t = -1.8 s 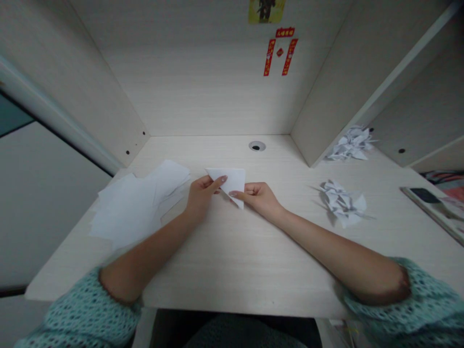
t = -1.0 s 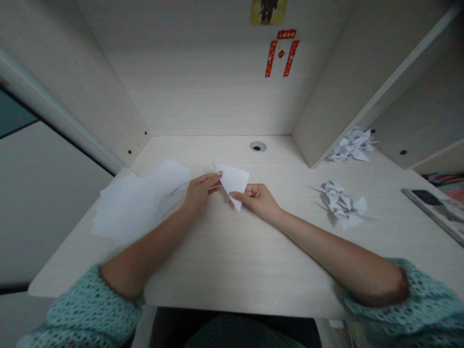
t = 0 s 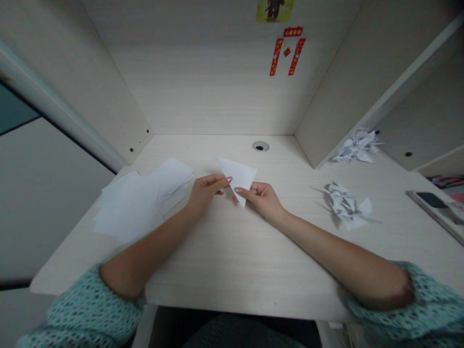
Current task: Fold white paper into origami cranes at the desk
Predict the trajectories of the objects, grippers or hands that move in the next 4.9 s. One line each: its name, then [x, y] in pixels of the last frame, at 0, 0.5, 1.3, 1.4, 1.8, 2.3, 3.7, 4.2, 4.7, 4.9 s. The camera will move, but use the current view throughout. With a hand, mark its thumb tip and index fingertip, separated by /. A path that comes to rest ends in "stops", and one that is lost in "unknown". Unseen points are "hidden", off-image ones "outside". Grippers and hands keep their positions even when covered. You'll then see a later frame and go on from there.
white origami paper sheet: [240, 178] [238, 182] [233, 181] [233, 181] [230, 182] [241, 170] [231, 171] [234, 176] [237, 177] [237, 179]
left hand: [231, 179]/[231, 183] [220, 168]/[219, 172] [214, 167]/[213, 172] [214, 167]/[212, 172] [210, 165]/[210, 171] [220, 170]/[221, 171] [223, 174]/[224, 178] [227, 177]/[230, 171] [218, 166]/[229, 175] [226, 172]/[228, 170]

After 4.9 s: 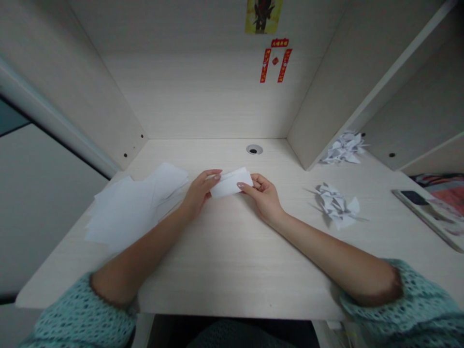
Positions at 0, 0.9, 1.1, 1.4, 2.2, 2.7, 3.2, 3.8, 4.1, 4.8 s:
white origami paper sheet: [231, 183] [230, 191] [230, 191] [230, 192] [229, 191] [231, 188] [228, 188] [233, 182] stops
left hand: [220, 175]/[222, 173] [231, 188]/[228, 178] [230, 189]/[230, 179] [231, 189]/[231, 180] [227, 185]/[225, 178] [227, 185]/[224, 177] [225, 183]/[222, 176] [234, 191]/[230, 184] [232, 192]/[229, 187] [229, 190]/[227, 187]
right hand: [240, 185]/[245, 182] [242, 184]/[243, 178] [241, 185]/[242, 179] [242, 184]/[243, 178] [239, 186]/[238, 178] [230, 194]/[235, 204] [230, 194]/[234, 203] [236, 189]/[242, 199] [235, 190]/[239, 200] [249, 175]/[248, 185]

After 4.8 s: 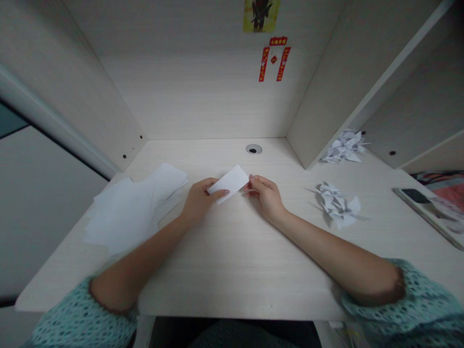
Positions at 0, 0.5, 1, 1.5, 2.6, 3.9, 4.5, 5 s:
left hand: [229, 191]/[226, 187] [224, 182]/[216, 170] [230, 189]/[229, 195] [217, 178]/[218, 181] [222, 182]/[223, 183] [225, 185]/[226, 190] [227, 185]/[228, 193] [216, 177]/[221, 185]
right hand: [249, 175]/[247, 185] [232, 194]/[234, 198] [230, 195]/[231, 199] [226, 203]/[227, 205] [232, 191]/[231, 199] [239, 187]/[237, 193] [239, 186]/[240, 191] [245, 180]/[248, 170]

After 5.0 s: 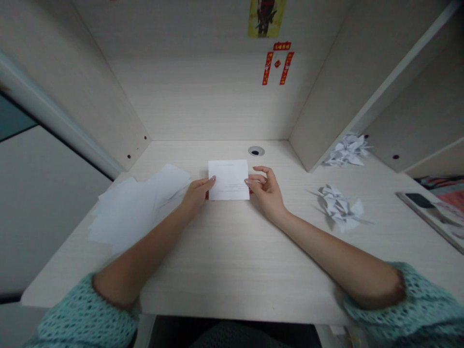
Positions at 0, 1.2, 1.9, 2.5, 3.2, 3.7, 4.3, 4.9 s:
white origami paper sheet: [228, 180] [233, 193] [233, 195] [232, 195] [231, 190] [235, 186] stops
left hand: [219, 178]/[224, 185] [225, 180]/[228, 177] [231, 190]/[232, 183] [231, 189]/[231, 182] [227, 185]/[225, 178] [230, 187]/[224, 173] [237, 194]/[234, 194] [230, 190]/[227, 185]
right hand: [248, 181]/[250, 172] [243, 186]/[246, 179] [243, 186]/[243, 180] [242, 186]/[243, 178] [231, 196]/[237, 205] [236, 190]/[242, 202] [241, 187]/[246, 197] [252, 178]/[251, 189]

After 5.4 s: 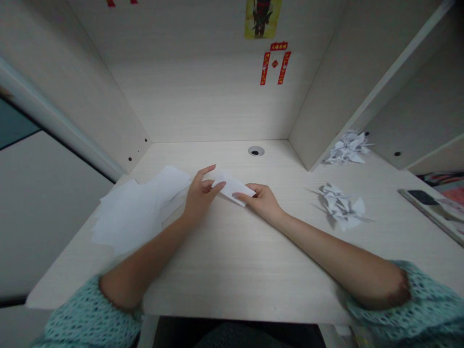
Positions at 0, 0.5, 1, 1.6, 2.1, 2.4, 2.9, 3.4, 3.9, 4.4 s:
white origami paper sheet: [233, 188] [235, 184] [234, 187] [237, 183] [236, 186] [235, 187] [241, 181] [235, 180] [233, 181] [236, 177]
left hand: [227, 186]/[218, 168] [230, 188]/[229, 192] [224, 182]/[224, 186] [216, 176]/[217, 178] [224, 183]/[223, 183] [218, 178]/[218, 179] [235, 194]/[234, 195] [234, 192]/[232, 197] [233, 191]/[231, 197] [228, 186]/[233, 194]
right hand: [235, 194]/[239, 198] [235, 194]/[235, 199] [233, 198]/[233, 201] [236, 193]/[236, 198] [233, 196]/[234, 200] [234, 196]/[235, 200] [248, 181]/[247, 181] [237, 192]/[236, 198] [241, 187]/[241, 193] [248, 180]/[246, 188]

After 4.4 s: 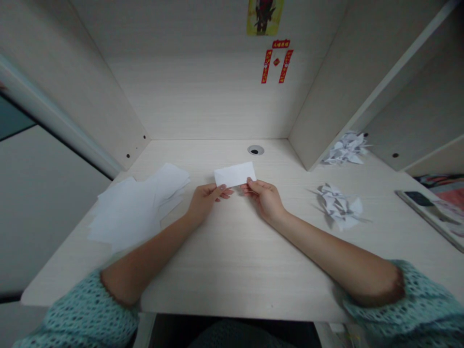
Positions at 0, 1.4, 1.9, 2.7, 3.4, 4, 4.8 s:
white origami paper sheet: [235, 175] [229, 191] [228, 196] [233, 181] [234, 180] [233, 178] [232, 176]
left hand: [227, 185]/[231, 192] [217, 178]/[218, 188] [218, 179]/[220, 189] [220, 181]/[219, 192] [220, 188]/[228, 184] [222, 188]/[221, 178] [220, 183]/[217, 178]
right hand: [247, 178]/[245, 187] [242, 184]/[234, 190] [235, 196]/[232, 198] [248, 179]/[245, 181] [254, 174]/[250, 171] [252, 174]/[252, 175] [246, 183]/[244, 173]

